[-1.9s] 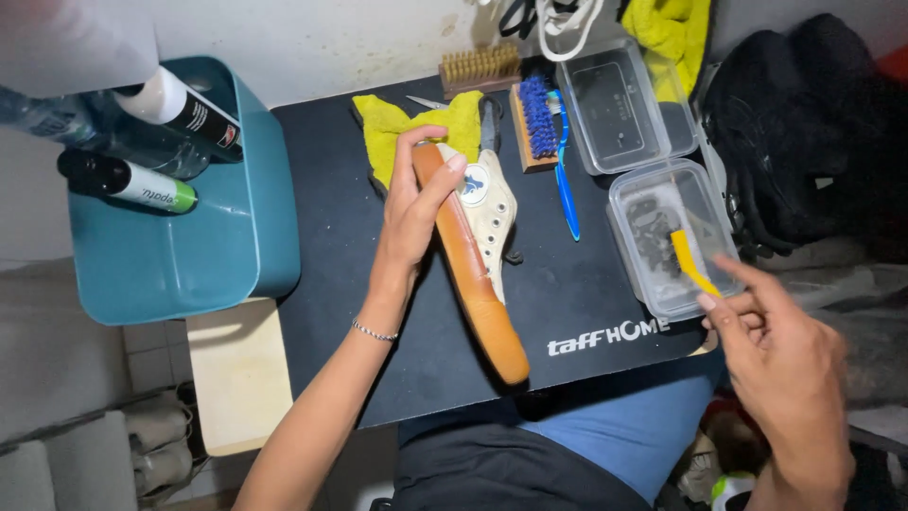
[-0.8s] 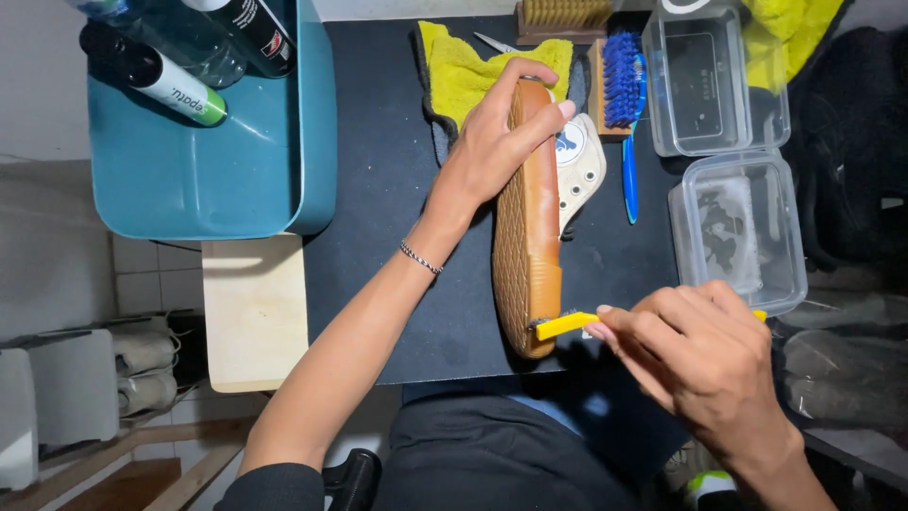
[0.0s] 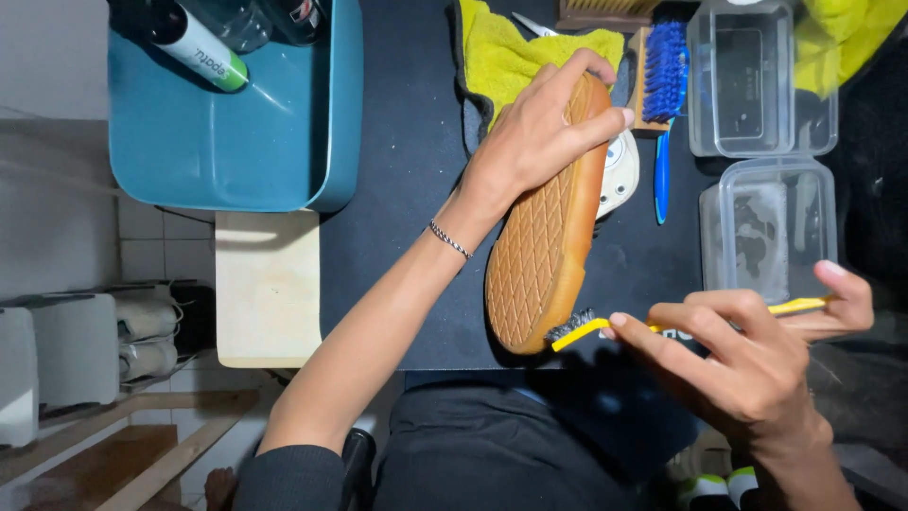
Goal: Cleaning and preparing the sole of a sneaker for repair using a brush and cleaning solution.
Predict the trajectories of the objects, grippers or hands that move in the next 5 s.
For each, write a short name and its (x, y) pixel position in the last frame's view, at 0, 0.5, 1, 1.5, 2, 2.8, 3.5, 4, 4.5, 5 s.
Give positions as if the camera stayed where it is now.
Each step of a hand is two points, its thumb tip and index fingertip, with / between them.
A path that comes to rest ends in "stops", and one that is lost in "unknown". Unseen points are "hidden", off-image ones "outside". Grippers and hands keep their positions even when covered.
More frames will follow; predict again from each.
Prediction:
small yellow-handled brush: (681, 319) (629, 331) (685, 290) (642, 304) (631, 282) (619, 310) (640, 279) (600, 308) (617, 270) (615, 268)
left hand: (624, 119)/(609, 90) (620, 119)/(609, 91) (625, 117)/(610, 90) (620, 116)/(610, 85) (624, 115)/(613, 84) (621, 114)/(612, 83) (613, 106)/(609, 80) (608, 100)/(607, 80) (616, 105)/(611, 81) (627, 111)/(614, 86)
right hand: (634, 320)/(619, 319) (603, 322)/(580, 340) (607, 298)/(602, 305) (576, 300)/(598, 307) (584, 273)/(606, 285) (569, 295)/(615, 319) (583, 291)/(595, 295) (551, 316)/(571, 317) (590, 263)/(599, 273) (587, 264)/(610, 279)

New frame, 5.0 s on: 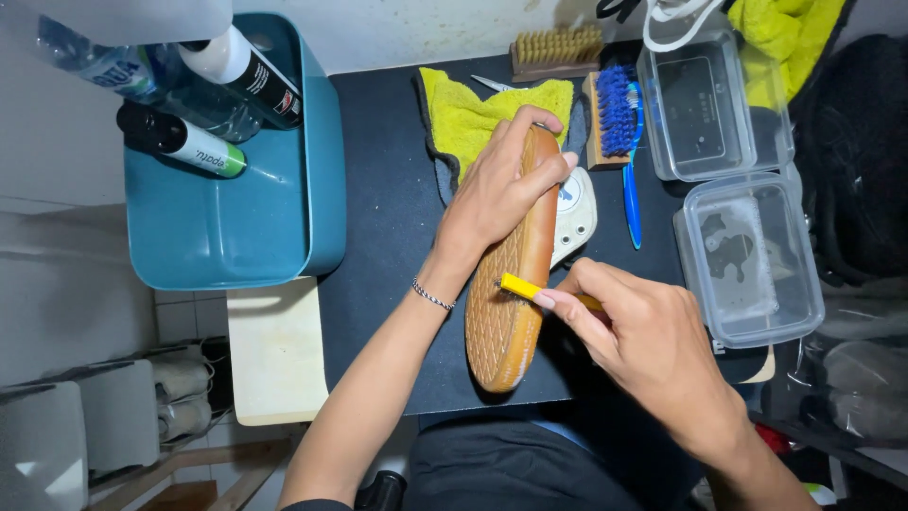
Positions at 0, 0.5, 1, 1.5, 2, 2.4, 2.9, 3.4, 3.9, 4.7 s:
cream high-top sneaker with gum sole: (525, 255) (510, 236) (507, 241) (506, 243) (505, 243) (511, 244) (542, 224) (545, 209) (552, 212) (555, 216)
small yellow-handled brush: (579, 304) (551, 350) (545, 342) (542, 371) (540, 368) (571, 333) (590, 309) (542, 329) (562, 327) (576, 349)
left hand: (567, 161)/(558, 136) (527, 147)/(537, 131) (529, 148)/(537, 132) (530, 147)/(539, 131) (530, 146)/(540, 129) (533, 148)/(538, 124) (608, 129)/(621, 70) (591, 111)/(613, 72) (604, 122)/(625, 79) (602, 134)/(619, 85)
right hand: (552, 302)/(577, 314) (520, 354)/(537, 358) (511, 352)/(531, 351) (498, 384)/(525, 381) (496, 381)/(530, 378) (519, 348)/(539, 349) (551, 302)/(563, 316) (492, 320)/(504, 330) (510, 313)/(533, 332) (525, 328)/(538, 340)

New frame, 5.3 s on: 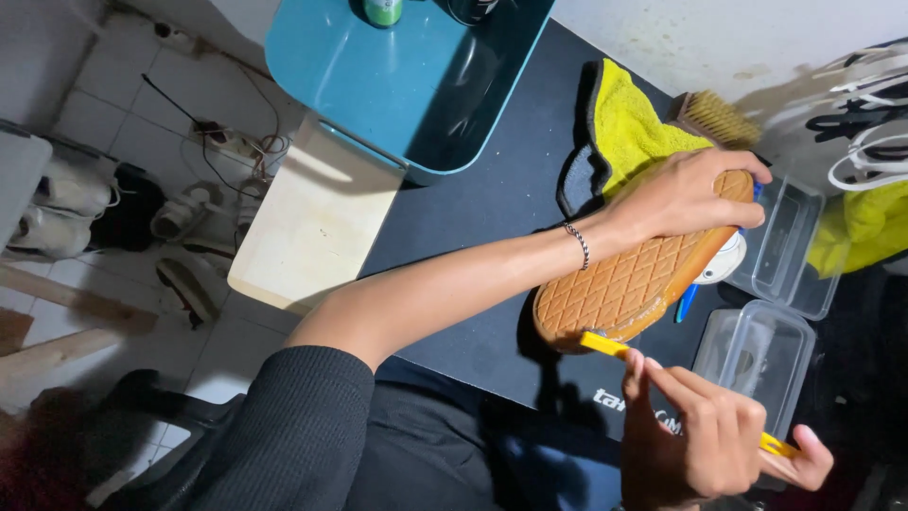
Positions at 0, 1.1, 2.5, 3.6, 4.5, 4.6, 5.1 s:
cream high-top sneaker with gum sole: (645, 267) (642, 276) (646, 279) (642, 269) (655, 212) stops
small yellow-handled brush: (688, 392) (734, 402) (728, 371) (610, 389) (620, 337) (614, 334) (594, 339)
left hand: (765, 218)/(770, 184) (751, 228)/(754, 190) (757, 226)/(758, 189) (756, 208)/(763, 188) (742, 134)/(767, 134) (735, 132)/(764, 129) (726, 129)/(758, 121)
right hand: (628, 342)/(641, 368) (660, 338)/(672, 379) (686, 331)/(690, 347) (592, 367)/(584, 374) (593, 323)/(598, 328) (591, 319)/(596, 323) (577, 327)/(580, 333)

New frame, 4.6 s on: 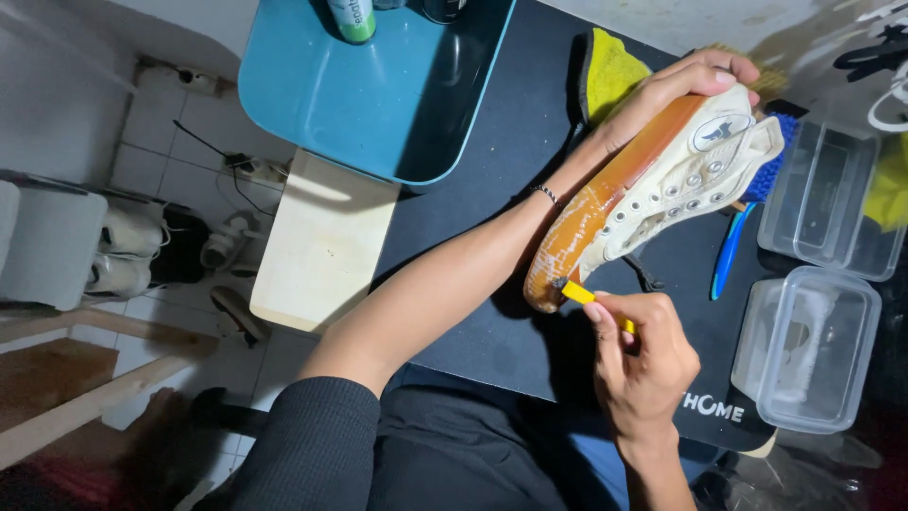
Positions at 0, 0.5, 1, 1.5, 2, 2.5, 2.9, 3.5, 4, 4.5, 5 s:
cream high-top sneaker with gum sole: (653, 187) (649, 186) (654, 183) (657, 192) (659, 191) (651, 189) (651, 188) (675, 216) (672, 227) stops
small yellow-handled brush: (619, 319) (600, 326) (604, 333) (637, 339) (620, 347) (630, 336) (626, 329) (664, 362) (673, 389) (666, 392) (687, 392)
left hand: (727, 85)/(759, 77) (718, 83)/(754, 68) (730, 88)/(764, 78) (735, 99)/(768, 90) (741, 97)/(767, 88) (742, 94)/(770, 88) (742, 90)/(769, 90) (776, 126)/(794, 113) (769, 135)/(755, 99) (762, 137)/(747, 101) (764, 147)/(757, 83)
right hand: (593, 306)/(598, 310) (580, 315)/(585, 321) (580, 321)/(591, 330) (603, 321)/(608, 325) (592, 326)/(595, 330) (603, 315)/(607, 319) (599, 310)/(603, 316) (629, 352)/(642, 354) (643, 371)/(647, 380) (634, 377)/(641, 385) (645, 366)/(641, 380)

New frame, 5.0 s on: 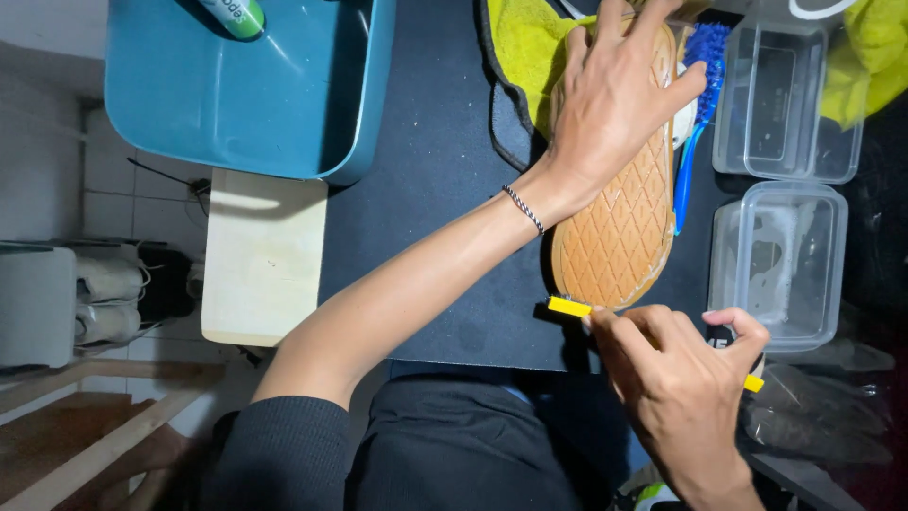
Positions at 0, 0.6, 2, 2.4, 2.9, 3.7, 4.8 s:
cream high-top sneaker with gum sole: (624, 173) (628, 175) (534, 226) (513, 243) (534, 266) (525, 258) (524, 258)
small yellow-handled brush: (653, 339) (711, 325) (588, 364) (580, 373) (613, 365) (604, 352) (607, 369)
left hand: (700, 66)/outside (685, 68)/(674, 12) (512, 193)/(500, 138) (515, 249)/(551, 213) (544, 243)/(552, 217) (537, 245)/(543, 222) (536, 243)/(544, 221)
right hand: (607, 321)/(606, 335) (656, 322)/(666, 328) (592, 362)/(580, 360) (581, 374)/(571, 366) (614, 365)/(611, 343) (601, 345)/(604, 320) (599, 364)/(607, 335)

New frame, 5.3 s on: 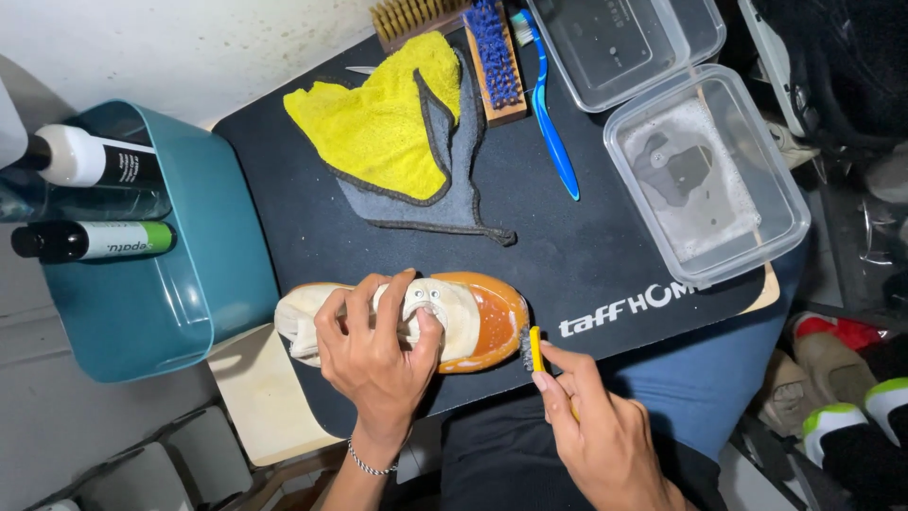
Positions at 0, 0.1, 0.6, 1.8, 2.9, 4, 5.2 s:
cream high-top sneaker with gum sole: (406, 322) (404, 322) (407, 323) (404, 319) (403, 322) (396, 330) (447, 303)
small yellow-handled brush: (553, 383) (549, 359) (548, 349) (550, 371) (556, 335) (545, 349) (593, 346)
left hand: (412, 304)/(411, 278) (411, 305)/(410, 278) (411, 304)/(409, 278) (412, 304)/(411, 280) (410, 304)/(410, 279) (398, 349)/(358, 333) (423, 227)/(394, 229)
right hand: (543, 386)/(545, 348) (544, 357)/(546, 326) (541, 345)/(547, 316) (545, 366)/(548, 330) (554, 337)/(541, 306) (540, 346)/(536, 304) (595, 336)/(583, 309)

